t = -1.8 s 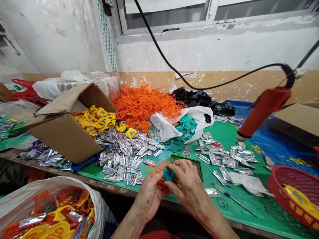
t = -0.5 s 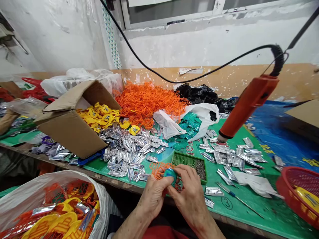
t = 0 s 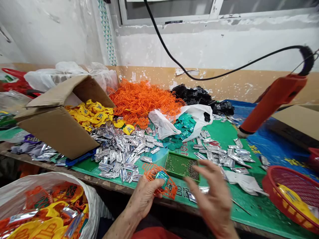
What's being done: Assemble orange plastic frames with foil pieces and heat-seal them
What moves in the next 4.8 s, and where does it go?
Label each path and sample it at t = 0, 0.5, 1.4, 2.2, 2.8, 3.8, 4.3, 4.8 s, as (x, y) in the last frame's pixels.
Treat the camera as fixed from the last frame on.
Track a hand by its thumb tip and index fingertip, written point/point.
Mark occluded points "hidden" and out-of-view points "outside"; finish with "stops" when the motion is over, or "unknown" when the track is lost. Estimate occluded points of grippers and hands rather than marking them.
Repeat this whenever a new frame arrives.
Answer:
orange electric screwdriver: (270, 104) (256, 118) (199, 126) (198, 129) (196, 129) (200, 129) (196, 130) (193, 130)
left hand: (167, 179)/(165, 172) (161, 178)/(159, 170) (167, 182)/(165, 176) (168, 184)/(167, 179) (168, 182)/(168, 176) stops
right hand: (191, 176)/(194, 166) (244, 117)/(265, 102) (184, 130)/(188, 125) (183, 132)/(189, 127) (182, 133)/(186, 130) (184, 133)/(189, 131) (181, 135)/(183, 136) (179, 135)/(181, 136)

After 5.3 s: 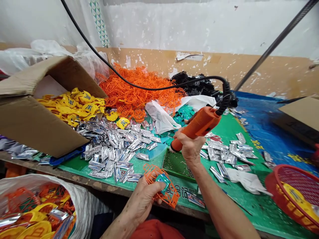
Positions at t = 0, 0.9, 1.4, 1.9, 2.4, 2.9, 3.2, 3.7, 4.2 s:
orange plastic frame with teal cap: (162, 185) (160, 179) (158, 179) (158, 180) (160, 182) (162, 184) (162, 183) (162, 184) (160, 182)
orange electric screwdriver: (196, 128) (236, 144) (233, 162) (235, 162) (232, 162) (213, 125) (195, 125) (193, 126) (192, 126)
right hand: (176, 132)/(180, 130) (194, 152)/(205, 134) (184, 166)/(199, 143) (183, 168)/(195, 150) (179, 167)/(191, 147) (187, 129)/(195, 126) (177, 129)/(181, 129) (175, 129)/(179, 128) (175, 130)/(177, 130)

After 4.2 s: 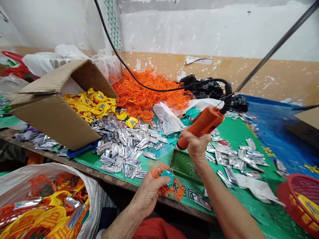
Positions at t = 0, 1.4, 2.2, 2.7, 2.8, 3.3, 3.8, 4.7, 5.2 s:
orange electric screwdriver: (201, 128) (249, 148) (246, 151) (240, 153) (241, 153) (226, 128) (205, 127) (202, 127) (204, 129)
left hand: (172, 177)/(170, 172) (169, 175)/(168, 169) (169, 176)/(167, 169) (169, 176)/(168, 173) (170, 176)/(168, 172) (170, 175)/(168, 171) (170, 175)/(168, 171) (167, 172)/(166, 169) (166, 172)/(165, 169)
right hand: (183, 130)/(186, 131) (205, 156)/(214, 137) (201, 158)/(211, 137) (197, 161)/(206, 139) (197, 162)/(207, 142) (200, 132)/(210, 120) (187, 130)/(190, 129) (184, 131)/(186, 132) (185, 131)/(187, 133)

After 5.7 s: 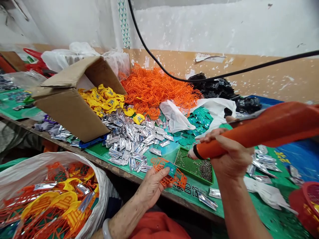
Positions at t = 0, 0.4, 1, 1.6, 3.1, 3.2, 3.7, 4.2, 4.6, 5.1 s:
orange plastic frame with teal cap: (169, 173) (169, 172) (169, 172) (168, 173) (172, 182) (170, 181) (171, 188) (170, 189) (173, 184) (175, 172)
orange electric screwdriver: (257, 131) hidden hidden hidden outside outside stops
silver foil piece: (215, 193) (215, 193) (215, 193) (215, 193) (215, 193) (215, 193) (215, 190) (211, 188) (186, 190) (179, 188)
left hand: (172, 168)/(171, 166) (171, 167)/(171, 165) (172, 167)/(172, 165) (172, 168)/(172, 167) (173, 173)/(172, 170) (173, 173)/(171, 170) (175, 180)/(174, 173) (170, 179)/(172, 174) (176, 181)/(178, 173) (180, 184)/(182, 179)
right hand: (217, 135)/(227, 123) (218, 161)/(229, 147) (212, 163)/(225, 145) (196, 164)/(208, 142) (250, 160)/(276, 146) (249, 180)/(251, 169) (230, 200)/(220, 190) (227, 198)/(216, 196) (202, 199)/(189, 196) (188, 187)/(179, 186)

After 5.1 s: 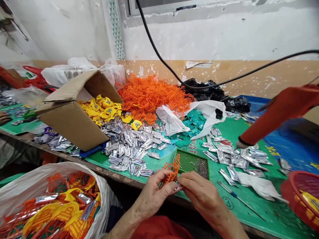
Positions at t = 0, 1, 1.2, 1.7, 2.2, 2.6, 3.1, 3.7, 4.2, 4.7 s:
orange plastic frame with teal cap: (172, 172) (175, 176) (172, 175) (169, 176) (169, 176) (174, 182) (176, 174) (180, 172) (182, 177) (181, 177)
silver foil piece: (177, 188) (180, 194) (179, 190) (184, 184) (179, 180) (178, 185) (178, 177) (180, 184) (180, 191) (182, 193)
left hand: (177, 183)/(179, 178) (179, 195)/(184, 183) (177, 193)/(180, 184) (164, 169)/(165, 165) (165, 169)/(169, 166) (174, 181)/(182, 177) (174, 177)/(175, 172) (177, 188)/(182, 179) (177, 195)/(183, 190) (177, 193)/(184, 192)
right hand: (184, 185)/(175, 184) (190, 192)/(183, 188) (182, 195)/(179, 193) (186, 178)/(183, 171) (180, 174)/(177, 165) (176, 179)/(173, 163) (181, 182)/(184, 176) (188, 187)/(185, 186) (191, 195)/(188, 193) (191, 194)/(186, 188)

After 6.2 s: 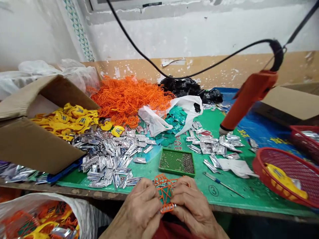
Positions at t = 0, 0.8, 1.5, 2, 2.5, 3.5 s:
orange plastic frame with teal cap: (165, 191) (161, 185) (155, 175) (155, 170) (154, 176) (157, 190)
orange electric screwdriver: (247, 101) (247, 101) (194, 117) (184, 125) (182, 126) (202, 124)
silver foil piece: (168, 208) (158, 185) (153, 178) (154, 174) (153, 175) (158, 182)
left hand: (160, 206)/(161, 219) (159, 188)/(166, 190) (155, 178)/(158, 186) (156, 174)/(151, 186) (157, 175)/(153, 187) (163, 185)/(166, 188)
right hand: (171, 209)/(169, 209) (227, 129)/(257, 113) (173, 131)/(177, 115) (168, 132)/(172, 131) (168, 134)/(171, 131) (180, 139)/(179, 128)

